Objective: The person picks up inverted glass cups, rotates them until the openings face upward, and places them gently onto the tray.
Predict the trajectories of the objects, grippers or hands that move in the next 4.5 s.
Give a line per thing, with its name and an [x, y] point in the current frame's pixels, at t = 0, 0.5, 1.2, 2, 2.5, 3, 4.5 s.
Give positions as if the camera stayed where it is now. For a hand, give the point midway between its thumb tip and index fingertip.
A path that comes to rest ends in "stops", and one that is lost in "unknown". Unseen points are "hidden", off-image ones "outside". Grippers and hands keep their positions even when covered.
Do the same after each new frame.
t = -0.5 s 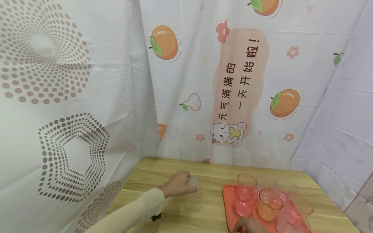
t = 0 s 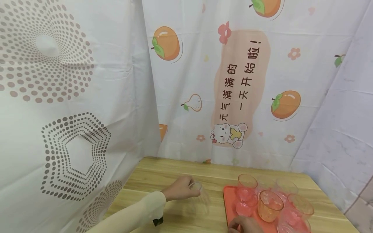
clear glass cup: [199, 198] [205, 200] [212, 203] [213, 204] [214, 206] [223, 206] [246, 224]
left hand: [197, 192] [199, 195] [201, 198] [202, 206] [201, 210] [205, 218] [224, 229]
right hand: outside [225, 231] [221, 217] [223, 213] [226, 212] [233, 213] [254, 231]

